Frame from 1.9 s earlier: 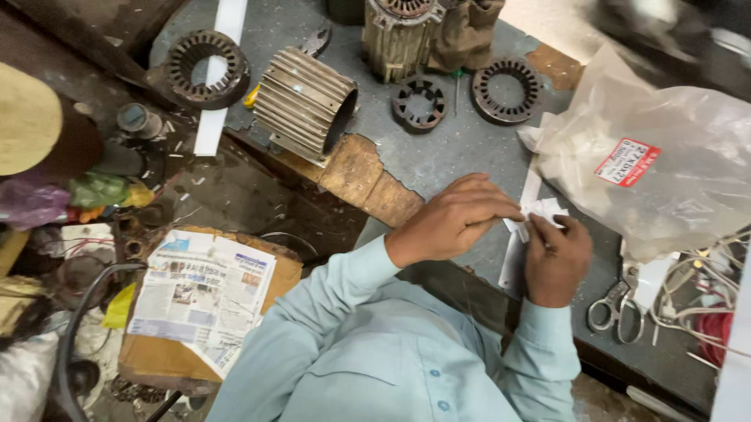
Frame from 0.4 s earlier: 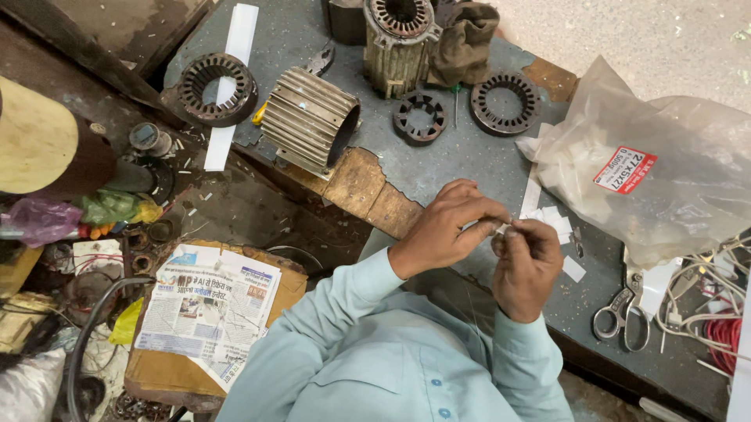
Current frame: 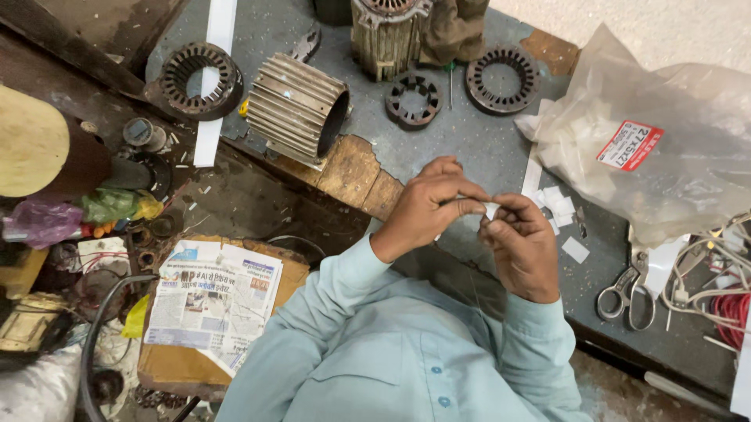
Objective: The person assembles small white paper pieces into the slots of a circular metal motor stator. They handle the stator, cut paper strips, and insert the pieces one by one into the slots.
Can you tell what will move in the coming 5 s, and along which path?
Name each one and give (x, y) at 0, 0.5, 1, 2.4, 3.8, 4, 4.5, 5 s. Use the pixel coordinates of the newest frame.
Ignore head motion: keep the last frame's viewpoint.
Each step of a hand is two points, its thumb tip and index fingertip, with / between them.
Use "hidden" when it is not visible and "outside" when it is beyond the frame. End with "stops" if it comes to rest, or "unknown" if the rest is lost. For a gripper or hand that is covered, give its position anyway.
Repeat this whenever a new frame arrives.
small white paper piece: (490, 211) (444, 224) (442, 228) hidden hidden hidden hidden hidden
small white paper piece: hidden hidden hidden (498, 213) (456, 216) (440, 226) stops
left hand: (482, 211)/(483, 196) (456, 208)/(463, 194) (458, 209)/(463, 196) (487, 221)/(493, 204) (453, 219)/(458, 200) (455, 213)/(459, 197) stops
right hand: (495, 221)/(498, 201) (453, 231)/(455, 225) (447, 234)/(448, 226) (506, 214)/(512, 204) (460, 232)/(461, 224) (447, 234)/(450, 226) (444, 226)/(450, 220) (442, 228)/(444, 218)

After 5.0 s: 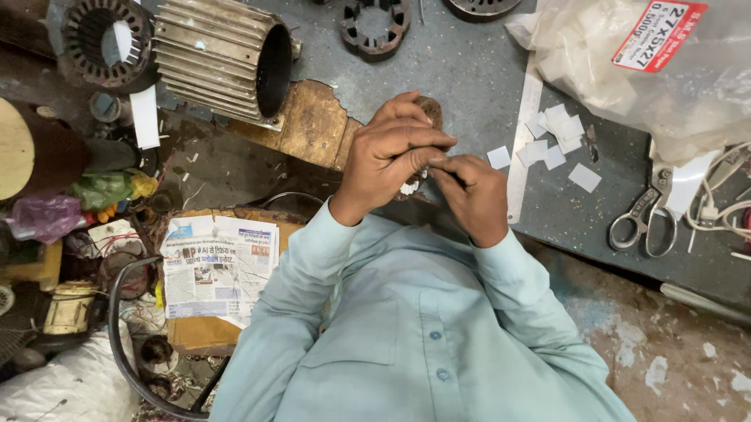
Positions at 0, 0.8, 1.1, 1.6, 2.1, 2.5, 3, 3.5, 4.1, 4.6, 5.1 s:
small rusty slotted stator: (421, 136) hidden hidden hidden (420, 135) (411, 147) (416, 144) hidden hidden hidden hidden
small white paper piece: hidden (493, 149) (480, 154) (481, 154) (454, 157) (424, 185) (429, 176) hidden hidden hidden hidden
small white paper piece: hidden hidden hidden hidden hidden hidden hidden hidden (562, 124) (494, 153) (499, 154)
left hand: (441, 157)/(446, 140) (479, 171)/(483, 140) (469, 158)/(470, 146) (469, 156)/(479, 148) (446, 157)/(446, 145) (429, 175)/(428, 158) (435, 169)/(437, 152) (473, 173)/(477, 158) (486, 171)/(490, 145) (484, 162)/(497, 125) (482, 162)/(481, 150)
right hand: (431, 171)/(433, 159) (499, 160)/(502, 145) (485, 160)/(493, 143) (499, 153)/(499, 143) (463, 165)/(465, 151) (431, 196)/(434, 189) (435, 185)/(436, 175) (521, 155)/(537, 129) (565, 131)/(571, 123) (509, 164)/(515, 144) (504, 160)/(501, 151)

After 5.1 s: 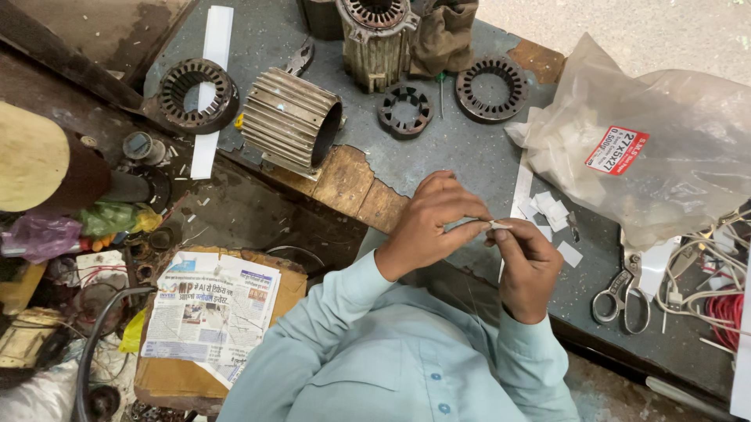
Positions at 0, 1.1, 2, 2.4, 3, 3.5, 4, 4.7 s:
small white paper piece: (498, 225) (478, 219) (443, 221) (446, 221) (440, 221) hidden hidden hidden
left hand: (484, 229)/(484, 218) (472, 218)/(476, 204) (458, 197)/(472, 176) (457, 197)/(470, 177) (456, 196)/(468, 179) (461, 192)/(473, 176) (449, 212)/(493, 184) (493, 222)/(497, 209)
right hand: (501, 232)/(499, 224) (481, 227)/(480, 220) (452, 230)/(450, 224) (453, 224)/(458, 217) (447, 228)/(451, 221) (429, 251)/(442, 222) (504, 246)/(514, 226) (510, 234)/(510, 225)

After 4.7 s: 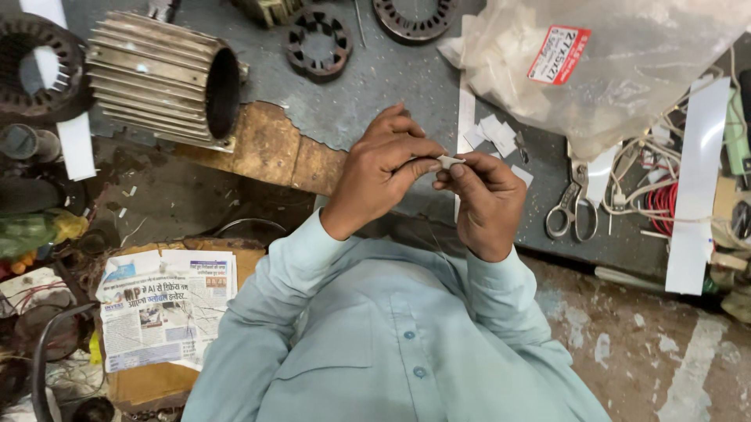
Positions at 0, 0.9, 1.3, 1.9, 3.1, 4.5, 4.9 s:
small rusty slotted stator: hidden (380, 142) (373, 147) (374, 149) hidden (380, 144) (395, 134)
small white paper piece: (449, 162) (405, 165) (383, 191) (384, 187) hidden hidden hidden
small white paper piece: hidden hidden hidden hidden (437, 169) (386, 182) hidden
left hand: (439, 161)/(441, 146) (403, 166)/(402, 140) (390, 173)/(385, 152) (386, 166)/(384, 153) (427, 169)/(430, 158) (397, 171)/(399, 148) (422, 184)/(426, 161)
right hand: (460, 168)/(458, 159) (415, 176)/(414, 168) (393, 194)/(394, 184) (390, 194)/(390, 186) (452, 167)/(454, 157) (391, 183)/(394, 175) (503, 141)/(517, 129)

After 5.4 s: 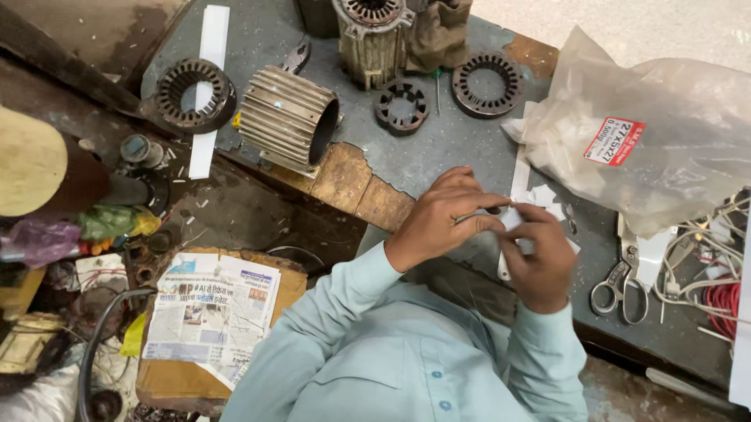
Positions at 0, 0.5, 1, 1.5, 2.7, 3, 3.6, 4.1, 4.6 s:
small white paper piece: (510, 218) (497, 212) (492, 213) hidden (438, 221) hidden hidden hidden hidden
small white paper piece: hidden hidden hidden hidden hidden (549, 208) (507, 212) (495, 213) (478, 208)
left hand: (496, 226)/(502, 204) (483, 212)/(489, 198) (484, 212)/(497, 203) (481, 207)/(487, 194) (449, 205)/(460, 178) (461, 218)/(472, 192) (498, 213)/(502, 198) (484, 218)/(497, 207) (473, 204)/(474, 198)
right hand: (503, 229)/(516, 228) (503, 222)/(504, 213) (509, 218)/(509, 207) (494, 215)/(490, 206) (445, 227)/(445, 219) (542, 213)/(550, 203) (517, 218)/(521, 210) (506, 214)/(509, 206) (482, 215)/(481, 206)

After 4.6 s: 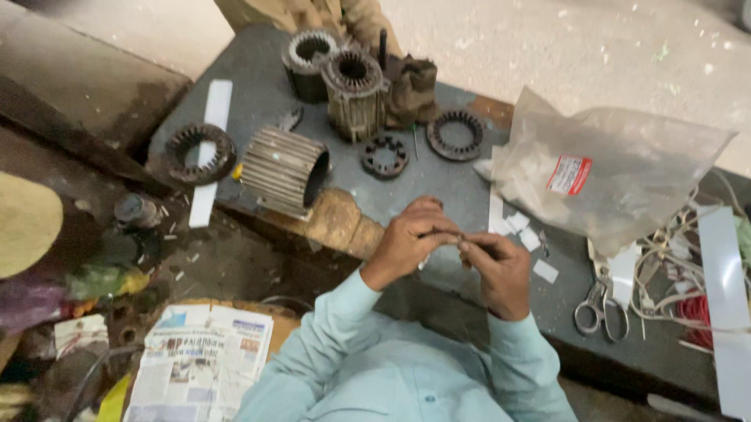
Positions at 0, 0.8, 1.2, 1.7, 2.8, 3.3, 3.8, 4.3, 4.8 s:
small white paper piece: (460, 241) (433, 249) hidden hidden hidden hidden hidden hidden hidden
small white paper piece: hidden hidden hidden hidden (479, 244) (446, 242) (423, 260) (426, 258) hidden
left hand: (455, 237)/(455, 231) (435, 227)/(440, 212) (438, 223)/(445, 211) (436, 244)/(467, 221) (471, 250)/(481, 236) (441, 246)/(447, 229) (433, 245)/(438, 226) (433, 244)/(440, 224) (446, 257)/(455, 237)
right hand: (465, 248)/(464, 240) (439, 246)/(446, 239) (427, 262)/(435, 244) (504, 246)/(513, 236) (495, 244)/(497, 236) (459, 255)/(459, 248) (432, 270)/(432, 262) (430, 265)/(433, 258) (524, 251)/(535, 240)

